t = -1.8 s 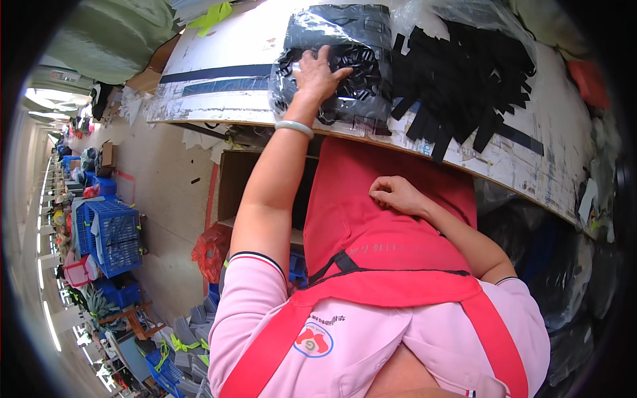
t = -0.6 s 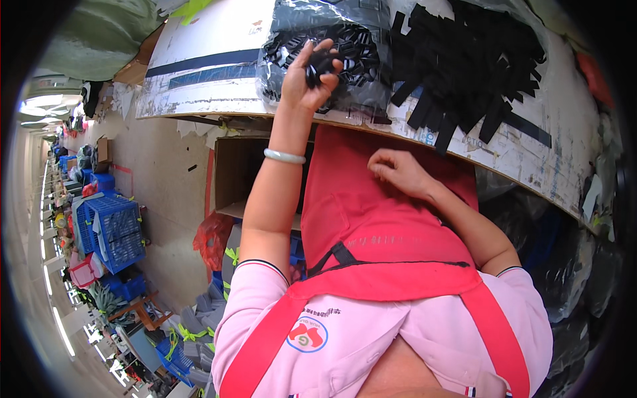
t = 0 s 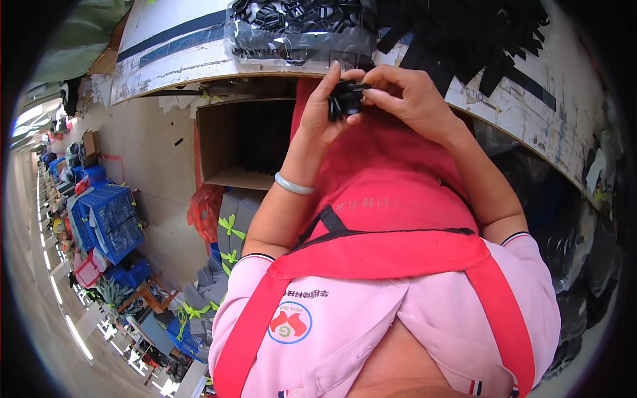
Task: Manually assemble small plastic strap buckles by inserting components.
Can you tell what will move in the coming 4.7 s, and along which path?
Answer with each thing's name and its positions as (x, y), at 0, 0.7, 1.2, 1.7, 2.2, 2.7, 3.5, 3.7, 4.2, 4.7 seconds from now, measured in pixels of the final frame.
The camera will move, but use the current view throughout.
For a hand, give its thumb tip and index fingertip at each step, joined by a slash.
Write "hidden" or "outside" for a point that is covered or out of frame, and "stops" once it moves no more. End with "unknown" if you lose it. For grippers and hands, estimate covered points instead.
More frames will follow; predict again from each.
handful of black plastic buckles: (344, 100) (363, 142) (363, 148) (359, 143) (362, 138) (366, 135) (360, 132) (358, 131) (348, 133) (353, 136)
black plastic buckle: hidden (388, 120) (383, 124) (378, 114) (379, 108) (374, 99) (381, 109) (375, 109) (369, 105) (368, 102)
black webbing strap: (442, 84) (442, 84) (442, 84) (441, 92) (470, 72) (398, 134) (383, 152) (378, 149) (385, 145) (384, 124)
left hand: (331, 65)/(361, 74) (375, 117)/(383, 129) (373, 122)/(384, 133) (369, 119)/(381, 126) (375, 114)/(384, 120) (374, 112)/(381, 110) (369, 118)/(372, 106) (365, 121)/(372, 107) (355, 107)/(365, 109) (366, 107)/(367, 101)
right hand: (371, 93)/(368, 88) (395, 115)/(379, 108) (394, 120)/(378, 116) (444, 104)/(439, 87) (477, 71)/(471, 58) (391, 112)/(386, 120) (393, 100)/(384, 98) (387, 102)/(377, 97) (385, 107)/(378, 103) (386, 112)/(385, 110)

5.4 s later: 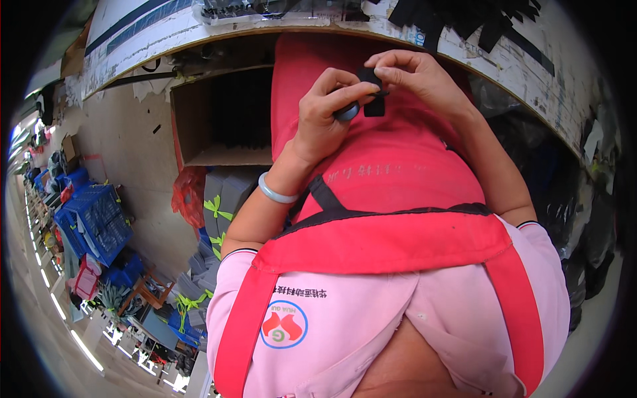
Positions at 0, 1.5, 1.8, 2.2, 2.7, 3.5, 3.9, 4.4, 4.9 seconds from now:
handful of black plastic buckles: (346, 112) (337, 102) (344, 105) (338, 101) (333, 81) (341, 89) (329, 85) (336, 98) (330, 99)
black plastic buckle: hidden (345, 69) (362, 70) (352, 66) (356, 63) (361, 67) (360, 65) (350, 59) (362, 69)
black webbing strap: hidden hidden (438, 35) (402, 96) (391, 95) (393, 98) (376, 103) (370, 86) (365, 102)
left hand: (362, 101)/(376, 88) (338, 68)/(349, 68) (353, 71)/(361, 75) (355, 75)/(356, 73) (354, 74)/(352, 67) (359, 81)/(353, 71) (353, 79)/(352, 67) (347, 64)/(349, 58) (354, 88)/(358, 78)
right hand: (378, 73)/(374, 78) (384, 78)/(382, 58) (434, 56)/(429, 42) (388, 71)/(390, 71) (374, 73)/(374, 79) (377, 65)/(371, 68) (370, 60)/(365, 61) (372, 82)/(382, 94) (370, 76)/(370, 77)

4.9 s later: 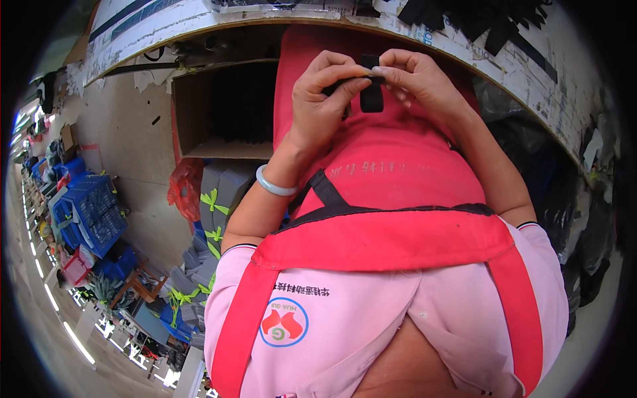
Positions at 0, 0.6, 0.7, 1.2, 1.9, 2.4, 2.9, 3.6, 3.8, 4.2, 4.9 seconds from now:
handful of black plastic buckles: (336, 92) (338, 103) (336, 106) (337, 112) (350, 110) (333, 96) (340, 101) (332, 84) (331, 82) (331, 87) (328, 92)
black plastic buckle: (369, 64) (370, 76) (368, 79) (372, 77) hidden hidden hidden hidden hidden hidden hidden
black plastic buckle: hidden hidden hidden hidden (349, 85) (337, 66) (356, 68) (357, 57) stops
black webbing strap: hidden hidden hidden hidden hidden (398, 36) (392, 97) (396, 97) (391, 102) (386, 100) (377, 105)
left hand: (361, 81)/(365, 72) (367, 97)/(373, 88) (364, 96)/(372, 89) (372, 106)/(376, 98) (360, 86)/(355, 71) (324, 58)/(345, 62) (348, 65)/(353, 74) (356, 71)/(353, 62) (352, 66)/(349, 57) (350, 70)/(350, 59) (337, 61)/(347, 60)
right hand: (378, 70)/(377, 72) (380, 88)/(380, 89) (379, 80)/(378, 82) (381, 74)/(383, 75) (360, 80)/(362, 83) (400, 50)/(398, 26) (377, 74)/(373, 77) (379, 50)/(374, 59) (373, 55)/(369, 63) (377, 54)/(370, 60) (363, 58)/(355, 56)

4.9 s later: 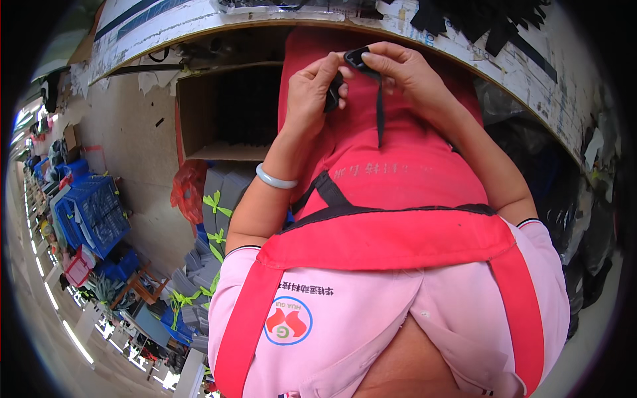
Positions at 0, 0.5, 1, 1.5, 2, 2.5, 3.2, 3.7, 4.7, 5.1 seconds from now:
handful of black plastic buckles: (332, 93) (342, 90) (340, 105) (340, 111) (343, 108) (337, 106) (342, 99) (339, 81) (351, 79) (342, 70)
black webbing strap: (380, 104) (371, 75) (362, 90) (366, 88) hidden hidden hidden hidden hidden hidden
black plastic buckle: hidden hidden hidden hidden (339, 85) (347, 74) (350, 64) (360, 61) (365, 46) (372, 51)
black webbing strap: hidden hidden hidden hidden hidden hidden outside (390, 94) (384, 45) (381, 72)
left hand: (341, 62)/(351, 61) (351, 54)/(352, 48) (355, 77)/(361, 69) (357, 85)/(361, 76) (351, 83)/(347, 62) (347, 76)/(346, 81) (344, 68)/(354, 77) (360, 72)/(364, 73) (359, 49)/(364, 49) (365, 58)/(366, 51)
right hand: (366, 59)/(358, 57) (373, 63)/(376, 69) (372, 69)/(368, 76) (375, 59)/(375, 56) (334, 54)/(324, 47) (382, 48)/(381, 40) outside (373, 66)/(376, 80) (397, 49)/(391, 43) (385, 61)/(386, 70)

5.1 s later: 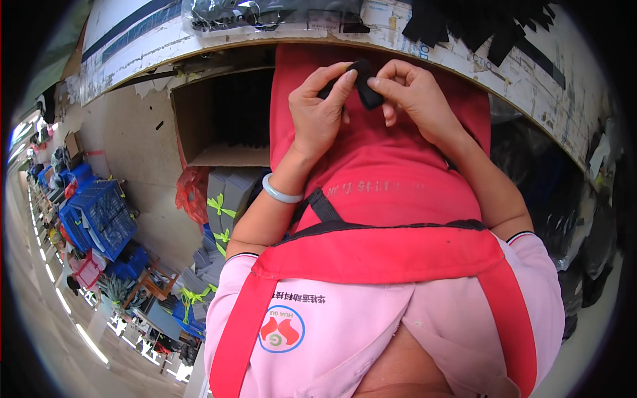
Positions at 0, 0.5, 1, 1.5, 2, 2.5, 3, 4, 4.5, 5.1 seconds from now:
handful of black plastic buckles: (328, 92) (339, 122) (324, 121) (342, 112) (327, 118) (351, 128) (355, 117) (339, 92) (346, 98) (345, 105)
black plastic buckle: (359, 69) (366, 78) (342, 24) hidden hidden hidden hidden hidden hidden hidden
black webbing strap: (370, 93) (365, 106) (336, 47) hidden hidden hidden hidden hidden hidden hidden
black plastic buckle: hidden hidden hidden hidden (359, 80) (374, 104) (383, 104) (370, 74) (371, 73) (364, 69)
black webbing strap: hidden hidden hidden hidden hidden hidden (390, 12) (407, 122) (413, 118) (382, 74)
left hand: (352, 77)/(354, 68) (356, 97)/(362, 89) (323, 92)/(328, 84) (368, 115)/(350, 63) (332, 84)/(350, 74) (366, 99)/(377, 115) (377, 101)/(378, 107) (367, 86)/(368, 82) (364, 87)/(365, 78) (356, 70)/(364, 69)
right hand: (373, 80)/(376, 88) (379, 77)/(375, 73) (360, 29)/(364, 20) (351, 109)/(349, 106) (370, 74)/(366, 73) (415, 68)/(407, 53) (394, 31)/(392, 13) (385, 85)/(384, 88) (387, 70)/(382, 81) (397, 79)/(391, 71)

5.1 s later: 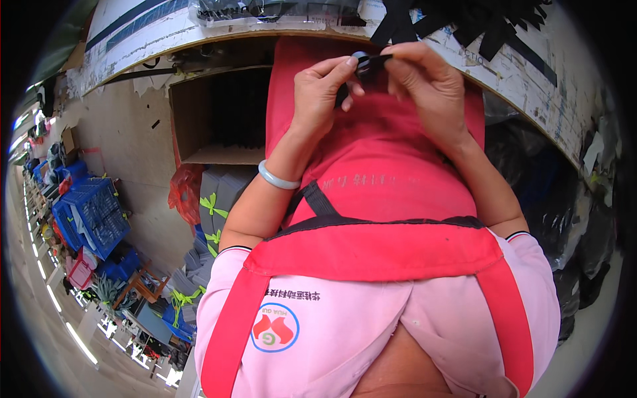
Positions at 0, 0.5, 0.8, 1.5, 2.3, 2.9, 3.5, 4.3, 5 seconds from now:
handful of black plastic buckles: (341, 96) (333, 82) (334, 84) (336, 109) (342, 125) (339, 119) (333, 114) (323, 106) hidden
black plastic buckle: (360, 62) (367, 65) (366, 67) (371, 74) hidden hidden hidden hidden hidden
black webbing strap: (377, 62) (374, 87) (367, 86) (376, 101) hidden hidden hidden hidden hidden
black plastic buckle: hidden hidden hidden hidden (350, 105) (362, 85) (353, 70) stops
black webbing strap: hidden hidden hidden hidden (402, 38) (415, 48) (377, 98) (361, 107) (369, 94)
left hand: (353, 61)/(360, 62) (360, 72)/(364, 63) (358, 74)/(361, 64) (363, 98)/(373, 93) (353, 116)/(359, 92) (351, 86)/(358, 95) (350, 80)/(361, 85) (343, 78)/(351, 74) (351, 77)/(353, 71)
right hand: (392, 66)/(386, 59) (376, 73)/(379, 75) (376, 69)/(373, 63) (380, 70)/(379, 65) (413, 51)/(408, 31) (410, 60)/(405, 47) (371, 80)/(370, 93) (371, 72)/(364, 72) (369, 84)/(374, 90)

